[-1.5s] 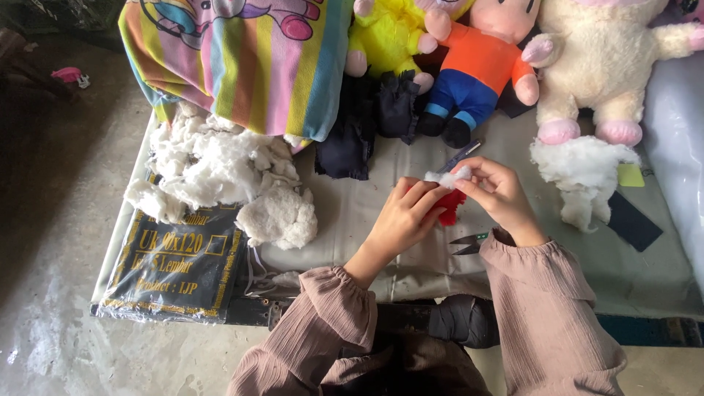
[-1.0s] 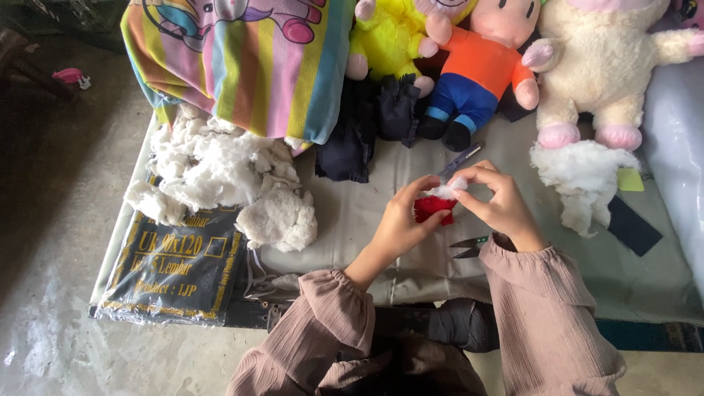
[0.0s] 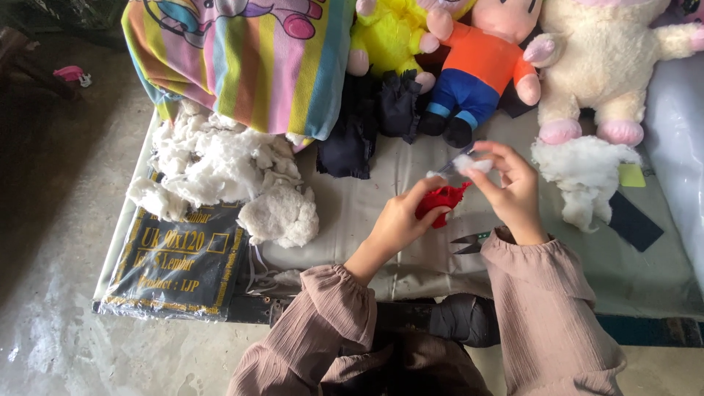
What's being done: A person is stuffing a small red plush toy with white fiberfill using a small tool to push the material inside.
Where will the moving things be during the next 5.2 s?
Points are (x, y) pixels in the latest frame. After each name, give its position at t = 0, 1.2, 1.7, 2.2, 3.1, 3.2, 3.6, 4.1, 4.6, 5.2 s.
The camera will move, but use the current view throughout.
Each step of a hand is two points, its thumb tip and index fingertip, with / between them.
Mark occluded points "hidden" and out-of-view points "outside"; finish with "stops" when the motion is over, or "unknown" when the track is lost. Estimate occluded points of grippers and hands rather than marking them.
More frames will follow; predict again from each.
small red plush toy: (440, 202) (436, 208) (438, 210) (440, 215) (436, 215) (433, 220) (426, 210) (425, 198) (429, 203) (429, 202)
small wad of white fiberfill: (473, 165) (458, 187) (461, 189) (455, 191) (440, 193) hidden hidden hidden hidden hidden
left hand: (447, 212)/(444, 181) (443, 212)/(439, 189) (443, 205)/(438, 192) (444, 202)/(439, 198) (437, 198)/(433, 197) (433, 198)/(432, 196) (428, 188)/(425, 183) (436, 194)/(426, 192) stops
right hand: (466, 172)/(474, 147) (459, 193)/(453, 185) (457, 197)/(454, 193) (456, 194)/(447, 190) (442, 191)/(442, 196) (433, 199)/(442, 202) (429, 211)/(436, 200) (434, 202)/(433, 181) (441, 196)/(443, 188) (454, 176)/(438, 185)

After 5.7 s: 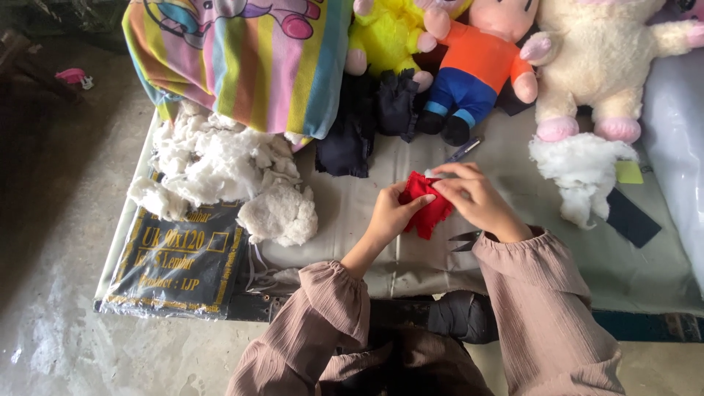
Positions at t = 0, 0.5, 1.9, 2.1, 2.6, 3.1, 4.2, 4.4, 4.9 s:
small red plush toy: (427, 204) (432, 204) (436, 210) (437, 209) (439, 211) (438, 208) (430, 209) (426, 206) (429, 202)
left hand: (437, 197)/(427, 196) (443, 201)/(433, 192) (433, 201)/(435, 192) (434, 200)/(440, 190) (432, 197)/(435, 191) (430, 190)/(432, 190) (427, 187)/(430, 187) (421, 185)/(426, 184) (415, 182)/(422, 178)
right hand: (439, 186)/(434, 189) (445, 183)/(450, 192) (444, 206)/(445, 198) (445, 205)/(446, 198) (443, 205)/(441, 198) (437, 199)/(437, 191) (426, 205)/(428, 197) (424, 205)/(425, 190) (431, 195)/(433, 180)

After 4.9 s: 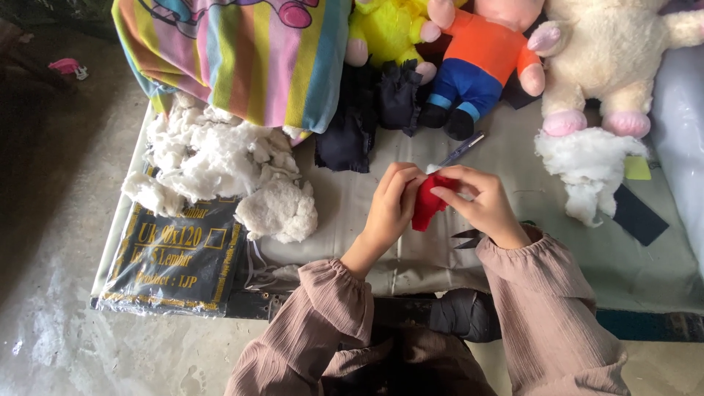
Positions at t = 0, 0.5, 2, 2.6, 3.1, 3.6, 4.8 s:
small red plush toy: (431, 199) (427, 189) (427, 194) (424, 192) (431, 158) (432, 160) (420, 194)
left hand: (418, 178)/(425, 175) (438, 187)/(430, 169) (430, 181)/(426, 181) (429, 178)/(427, 178) (421, 170)/(401, 145) (433, 185)/(417, 154) (420, 177)/(412, 184)
right hand: (434, 191)/(436, 177) (442, 184)/(450, 166) (441, 178)/(440, 178) (437, 186)/(439, 180) (446, 175)/(446, 168) (433, 183)/(441, 160) (424, 216)/(439, 225)

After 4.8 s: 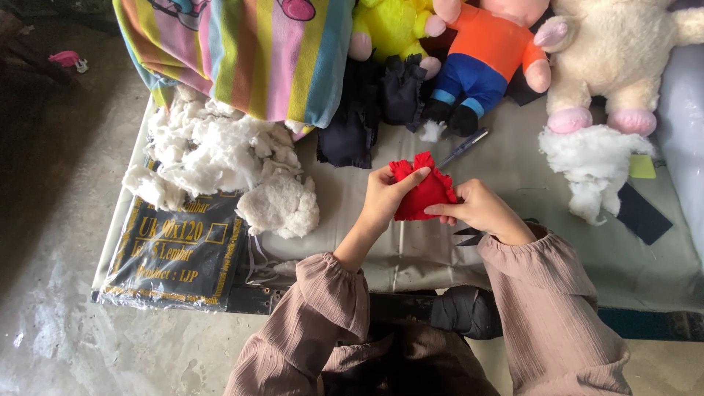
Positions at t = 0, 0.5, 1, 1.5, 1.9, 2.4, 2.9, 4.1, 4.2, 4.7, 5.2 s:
small red plush toy: (424, 189) (426, 180) (429, 176) (423, 171) (416, 172) (420, 174) (398, 156) (389, 159) (388, 158) (396, 164) (402, 168)
purple seam ripper: (465, 146) (465, 146) (465, 146) (465, 146) (465, 146) (469, 157) (494, 125) (446, 176) (446, 176) stops
green and red thread snips: (473, 235) (473, 235) (473, 235) (494, 230) (491, 185) (496, 178) stops
left hand: (424, 172)/(415, 179) (408, 154)/(415, 164) (418, 154)/(419, 163) (429, 173)/(422, 166) (423, 158)/(414, 162) (423, 160)/(418, 170) (397, 149)/(398, 154) (390, 145)/(384, 144) (386, 144)/(384, 145) (395, 150)/(390, 153) (405, 151)/(397, 155)
right hand: (428, 212)/(442, 220) (430, 203)/(444, 213) (436, 201)/(450, 208) (499, 242)/(489, 224) (481, 195)/(487, 178) (475, 164)/(472, 154) (497, 143)/(500, 134) (456, 176)/(455, 174) (454, 176)/(454, 175) (449, 182)/(446, 183) (448, 182)/(448, 182)

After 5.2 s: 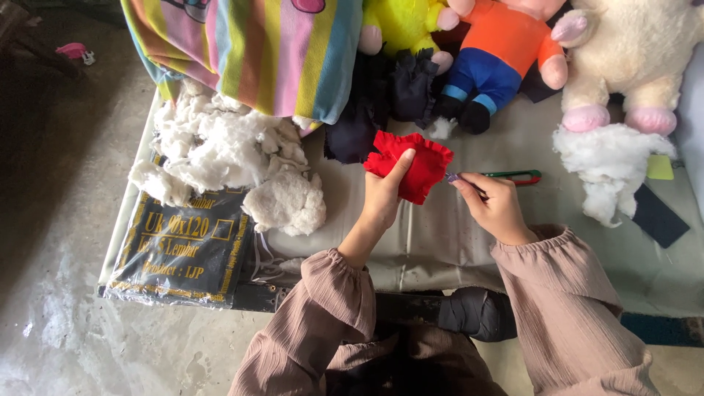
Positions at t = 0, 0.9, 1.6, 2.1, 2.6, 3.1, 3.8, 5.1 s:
small red plush toy: (410, 166) (389, 155) (406, 165) (414, 170) (416, 172) stops
purple seam ripper: (455, 178) (446, 178) (454, 183) (456, 184) (454, 187) (457, 192) stops
left hand: (413, 148)/(405, 152) (387, 132)/(384, 139) (410, 137)/(404, 143) (422, 152)/(413, 158) (427, 156)/(422, 162) (430, 157)/(424, 162) (436, 156)/(427, 166) (415, 152)/(412, 158)
right hand: (457, 181)/(457, 181) (446, 179)/(443, 190) (456, 184)/(451, 192) (456, 184)/(450, 193) (449, 191)/(451, 196) (443, 192)/(448, 200) (448, 192)/(457, 197) (448, 190)/(455, 198)

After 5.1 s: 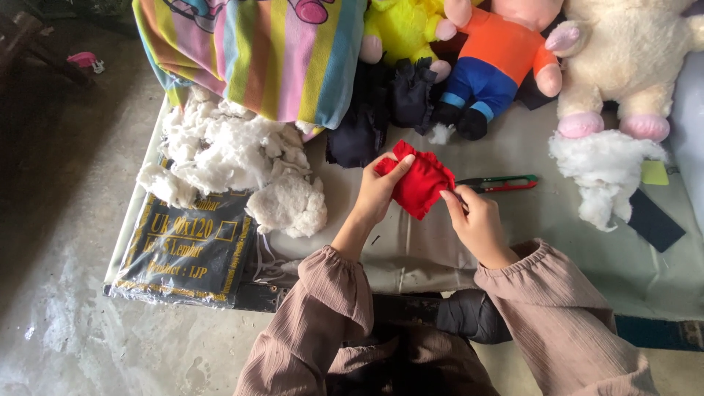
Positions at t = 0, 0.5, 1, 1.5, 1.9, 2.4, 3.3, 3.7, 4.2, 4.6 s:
small red plush toy: (417, 179) (408, 169) (420, 175) (421, 184) (403, 164) (413, 174) (417, 183) (418, 186) (402, 161) (431, 185)
purple seam ripper: (458, 197) (448, 188) (460, 194) (459, 197) (445, 182) (453, 187) (455, 193) (456, 190) (467, 180) (450, 232)
left hand: (413, 157)/(410, 163) (412, 146)/(403, 150) (423, 167)/(416, 170) (428, 171)/(417, 178) (408, 142)/(398, 151) (414, 159)/(410, 168) (418, 177)/(409, 182) (421, 177)/(412, 183) (413, 148)/(400, 148) (445, 184)/(428, 162)
right hand: (445, 195)/(452, 202) (448, 192)/(447, 195) (450, 191)/(442, 209) (445, 197)/(451, 206) (456, 187)/(452, 198) (452, 190)/(452, 193) (447, 188)/(458, 214) (445, 190)/(455, 219) (470, 178)/(475, 177) (444, 192)/(447, 194)

